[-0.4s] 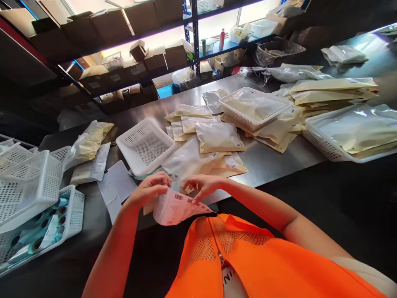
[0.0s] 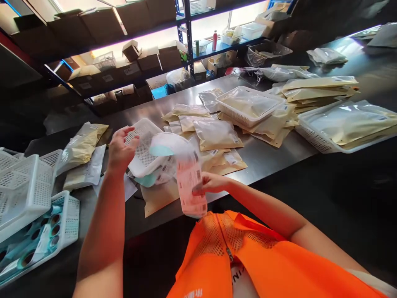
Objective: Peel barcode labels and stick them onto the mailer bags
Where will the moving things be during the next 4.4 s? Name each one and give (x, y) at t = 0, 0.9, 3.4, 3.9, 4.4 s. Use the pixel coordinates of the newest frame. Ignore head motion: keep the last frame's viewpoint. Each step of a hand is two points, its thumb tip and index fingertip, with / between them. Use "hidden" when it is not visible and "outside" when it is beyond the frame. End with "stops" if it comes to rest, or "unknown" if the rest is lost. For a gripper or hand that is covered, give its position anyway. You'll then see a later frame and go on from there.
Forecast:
strip of barcode labels: (188, 178) (219, 151) hidden hidden hidden
clear and yellow mailer bag: (249, 103) (249, 103) hidden (210, 138) (216, 137)
left hand: (141, 135)/(138, 134) (218, 156)/(219, 160) unknown
right hand: (195, 195)/(190, 195) (231, 149)/(229, 139) unknown

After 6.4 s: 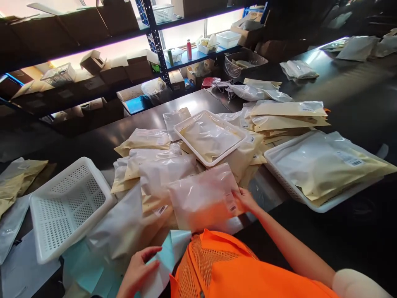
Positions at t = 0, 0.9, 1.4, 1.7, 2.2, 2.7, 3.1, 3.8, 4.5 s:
strip of barcode labels: (164, 261) (146, 250) (126, 232) (96, 253) (123, 253) (171, 205) (183, 203) (192, 205) (179, 219)
clear and yellow mailer bag: (203, 197) (214, 200) stops
left hand: (161, 263)/(161, 251) (135, 250)/(138, 250) (85, 236)/(86, 249) (38, 265)/(39, 273) (97, 252)/(92, 221) unknown
right hand: (232, 190)/(230, 194) (173, 219)/(175, 220) (171, 221)/(169, 220) (140, 233)/(123, 214) (126, 241)/(133, 235) (179, 222)/(178, 226) (186, 207)/(185, 199) (207, 172)/(208, 172) (208, 142)/(210, 144)

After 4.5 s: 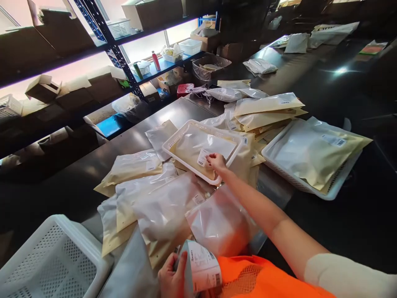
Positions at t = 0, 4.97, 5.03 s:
strip of barcode labels: (202, 267) outside outside
clear and yellow mailer bag: hidden (119, 157) (131, 184)
clear and yellow mailer bag: hidden (105, 209) (116, 236)
left hand: (185, 251)/(181, 271) outside outside
right hand: (205, 156)/(207, 158) (115, 184)/(123, 168) (124, 223)/(130, 204)

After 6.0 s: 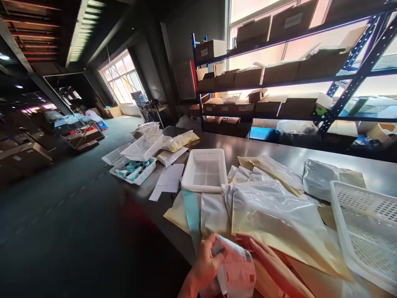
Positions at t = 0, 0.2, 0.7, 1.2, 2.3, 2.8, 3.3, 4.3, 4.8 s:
strip of barcode labels: (234, 267) (226, 263) (246, 282) outside (236, 267) (237, 269) (241, 270) (254, 275) (257, 271)
clear and yellow mailer bag: (279, 222) (279, 222) (279, 222) (279, 222) (263, 225) (255, 224) (257, 223) (288, 186) (288, 177)
right hand: (245, 238)/(235, 235) (232, 256)/(227, 247) (245, 275)/(246, 270) (284, 292)/outside (320, 243)/(337, 234) (295, 248)/(304, 258) (307, 254)/(329, 262) (335, 211)/(356, 210) (263, 260)/(266, 266)

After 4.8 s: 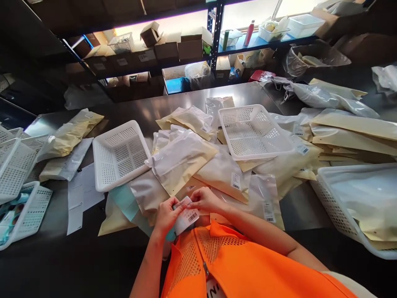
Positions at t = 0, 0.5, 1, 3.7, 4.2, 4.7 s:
strip of barcode labels: (185, 217) (186, 207) (192, 202) hidden (182, 219) (181, 222)
clear and yellow mailer bag: (183, 161) (183, 161) (183, 161) (179, 173) (181, 172) (184, 172)
left hand: (186, 205)/(178, 211) (186, 197)/(182, 198) (190, 192)/(187, 198) unknown
right hand: (186, 207)/(191, 205) (184, 204)/(187, 200) (191, 191)/(197, 192) (205, 170)/(210, 161) (195, 185)/(199, 169) (191, 199)/(194, 197)

